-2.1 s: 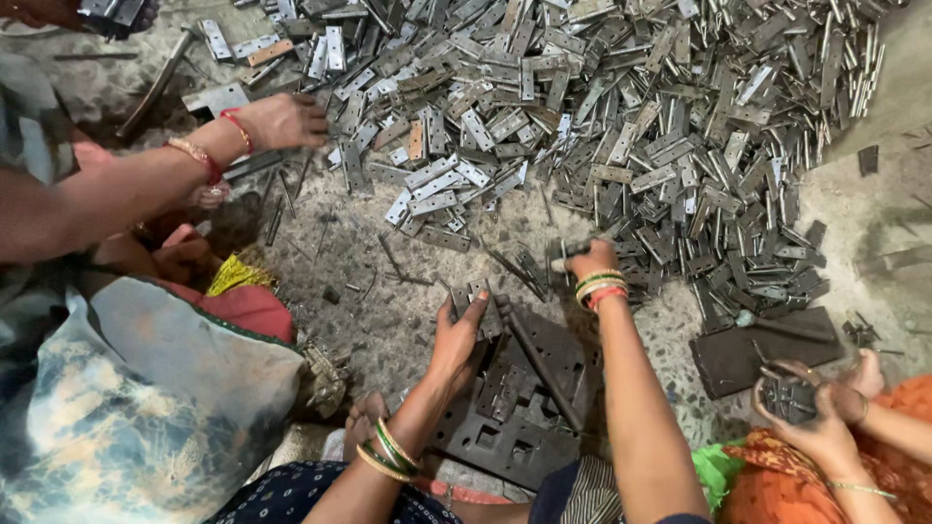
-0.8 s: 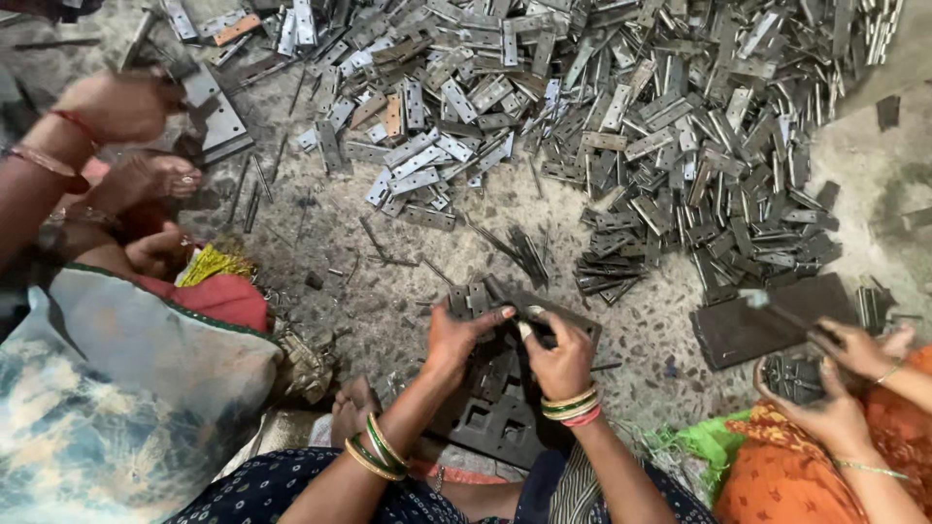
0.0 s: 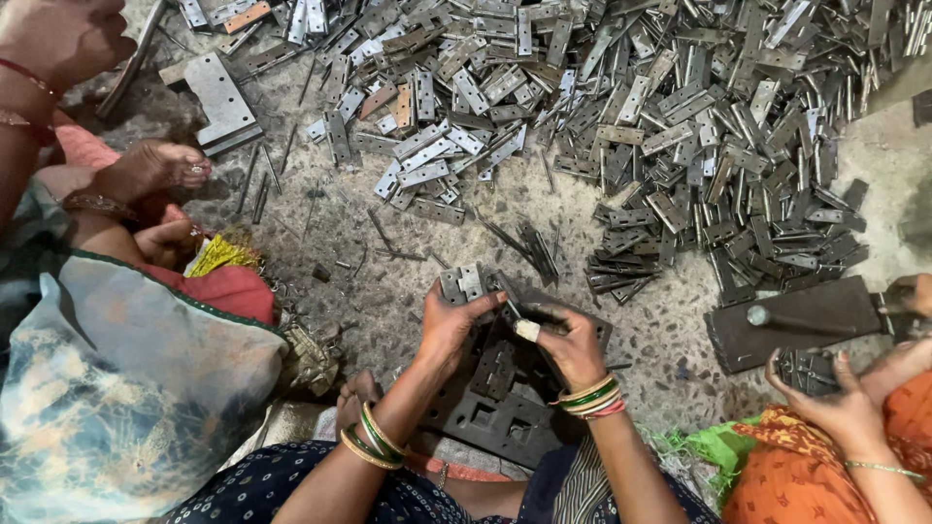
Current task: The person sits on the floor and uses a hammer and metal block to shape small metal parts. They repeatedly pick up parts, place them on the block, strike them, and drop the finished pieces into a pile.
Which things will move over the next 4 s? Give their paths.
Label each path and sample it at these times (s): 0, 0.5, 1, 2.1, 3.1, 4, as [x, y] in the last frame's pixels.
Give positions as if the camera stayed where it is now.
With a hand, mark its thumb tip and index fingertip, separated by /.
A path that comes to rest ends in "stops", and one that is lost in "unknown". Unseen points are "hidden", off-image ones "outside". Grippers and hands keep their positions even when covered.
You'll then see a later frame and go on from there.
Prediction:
stack of metal hinges: [466, 288] [470, 288] [466, 300] [449, 303] [442, 301] [469, 300]
small handful of metal hinges: [521, 311] [517, 309] [542, 261] [478, 301] hidden hidden
small handful of metal hinges: hidden hidden hidden hidden [600, 256] [564, 321]
left hand: [502, 299]/[451, 275] [496, 303]/[450, 278] [485, 290]/[454, 281] [444, 280]/[415, 286] [464, 290]/[460, 283] [495, 303]/[468, 283]
right hand: [529, 331]/[526, 307] [545, 321]/[537, 305] [544, 279]/[555, 260] [483, 320]/[485, 298] [627, 266]/[611, 239] [569, 338]/[579, 306]

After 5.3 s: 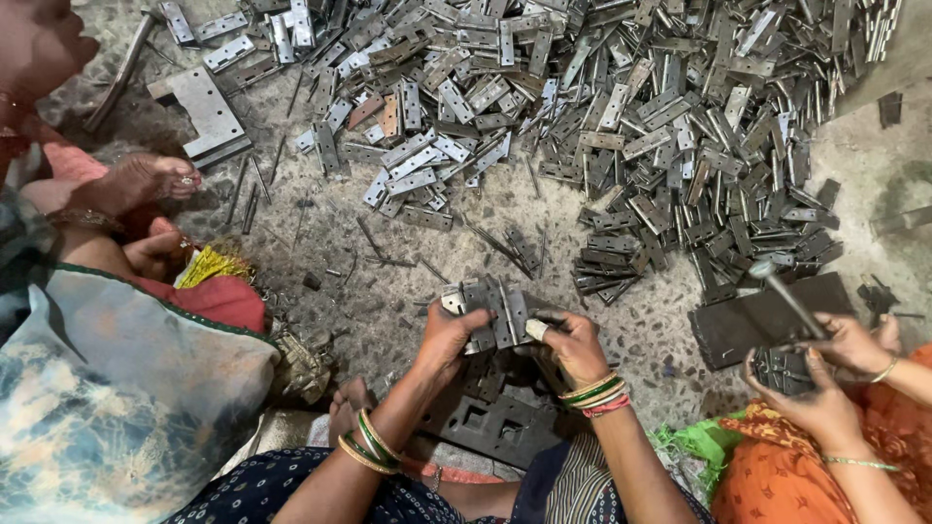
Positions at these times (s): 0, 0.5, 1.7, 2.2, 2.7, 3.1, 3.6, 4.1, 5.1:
stack of metal hinges: [470, 313] [461, 316] [458, 318] [473, 311] [472, 310] [472, 310] [469, 312] [456, 308] [450, 347]
small handful of metal hinges: [511, 316] [499, 331] [525, 329] [528, 323] [517, 321] [515, 315] [524, 341] [490, 386] hidden
left hand: [488, 314]/[463, 295] [458, 288]/[454, 295] [496, 329]/[489, 308] [505, 323]/[483, 299] [497, 328]/[462, 296] [499, 322]/[487, 297] [491, 308]/[436, 299] [478, 302]/[474, 290] [419, 303]/[473, 315]
right hand: [538, 332]/[531, 320] [493, 349]/[502, 323] [528, 342]/[537, 313] [535, 341]/[526, 323] [540, 336]/[530, 327] [542, 329]/[532, 319] [516, 349]/[522, 326] [492, 401]/[499, 349] [458, 337]/[432, 306]

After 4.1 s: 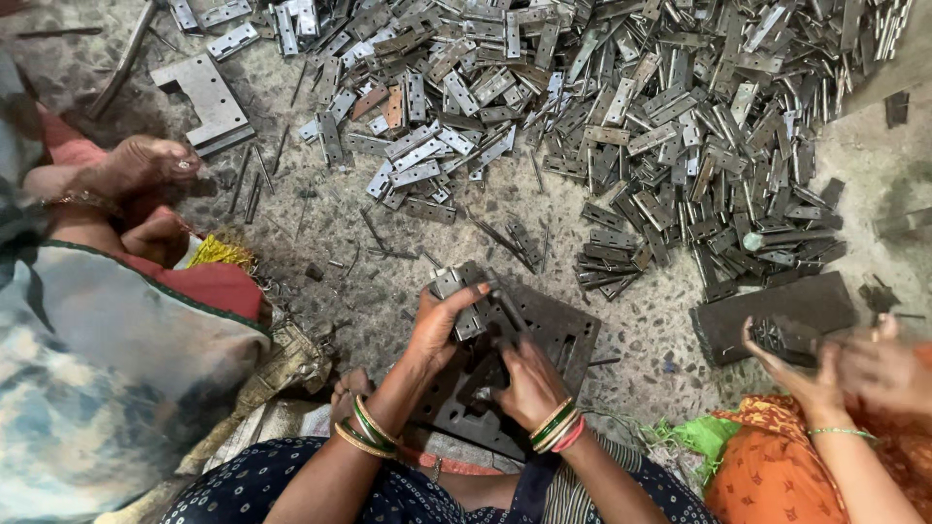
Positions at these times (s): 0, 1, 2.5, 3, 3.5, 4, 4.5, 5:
metal striking rod: [524, 332] [524, 332] [577, 329] [550, 335] [532, 322] [541, 318] [576, 308] [548, 325]
stack of metal hinges: [460, 297] [453, 335] [540, 336] [533, 340] [528, 333] [525, 337] stops
left hand: [482, 291]/[478, 280] [423, 291]/[477, 304] [565, 362]/[550, 319] [561, 363]/[548, 318] [547, 356]/[538, 316] [547, 359]/[537, 323] [548, 359]/[535, 321] [546, 362]/[536, 329]
right hand: [494, 390]/[502, 339] [463, 325]/[437, 293] [591, 382]/[588, 392] [570, 398]/[578, 393] [555, 383]/[563, 382] [554, 390]/[562, 390] [573, 383]/[582, 382] [565, 385]/[577, 386]

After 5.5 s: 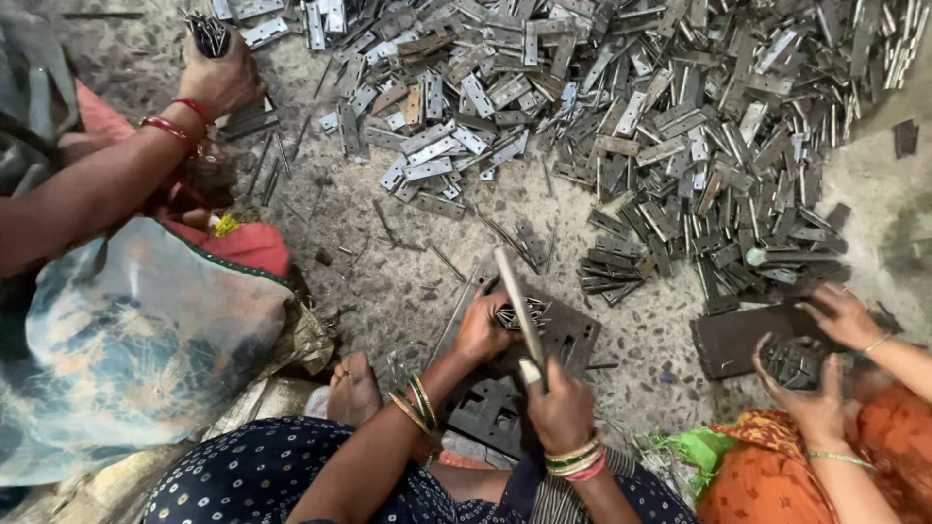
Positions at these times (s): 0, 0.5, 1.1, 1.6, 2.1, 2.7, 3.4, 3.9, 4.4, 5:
metal striking rod: [520, 310] [563, 313] [516, 320] [532, 307] [509, 308] [551, 309] [575, 307] [539, 308] [578, 302] [541, 309]
right hand: [531, 370]/[547, 364] [547, 375]/[558, 365] [527, 372]/[546, 361] [530, 360]/[546, 361] [529, 367]/[546, 354] [540, 369]/[554, 372] [556, 359]/[570, 362] [551, 366]/[563, 361] [565, 363]/[579, 350] [544, 366]/[560, 358]

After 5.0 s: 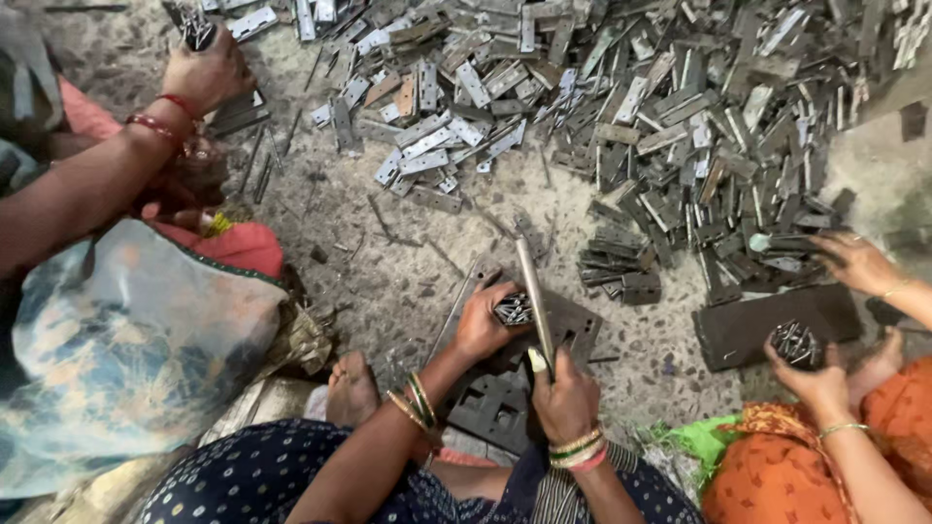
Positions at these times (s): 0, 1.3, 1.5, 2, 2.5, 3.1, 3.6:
metal striking rod: [534, 304] [529, 305] [561, 311] [518, 314] [532, 302] [549, 308] [482, 339]
stack of metal hinges: [513, 310] [513, 308] [519, 308] [521, 311] [523, 302] [518, 303] [501, 331]
left hand: [532, 321]/[523, 296] [535, 321]/[526, 297] [535, 323]/[526, 302] [534, 330]/[532, 300] [544, 320]/[534, 288] [548, 321]/[537, 301] [518, 320]/[518, 314]
right hand: [539, 360]/[556, 353] [544, 362]/[558, 353] [546, 362]/[561, 368] [534, 372]/[553, 360] [550, 356]/[573, 346] [566, 370]/[589, 365] [651, 322]/[698, 292]

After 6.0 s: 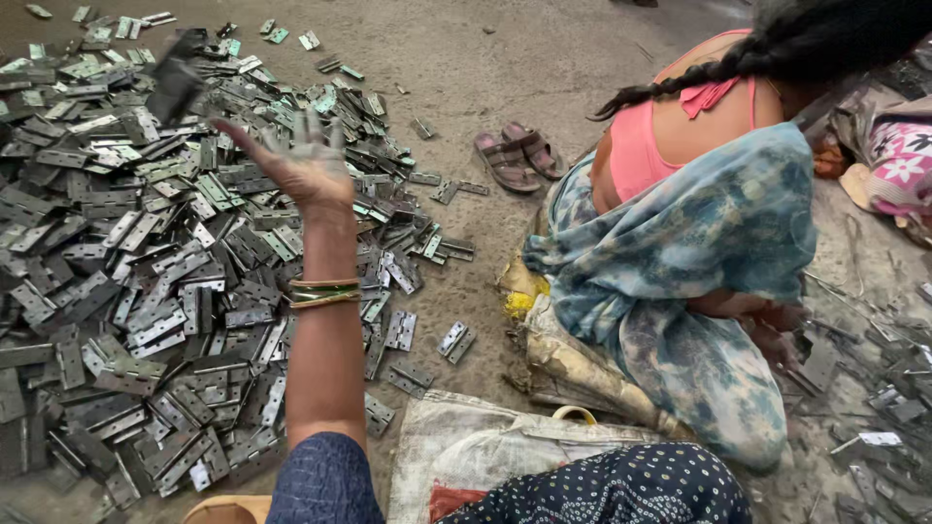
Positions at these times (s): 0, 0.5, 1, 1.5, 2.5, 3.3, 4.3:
left hand: [231, 133]/[264, 118] [874, 397]/[867, 404] outside outside outside outside outside

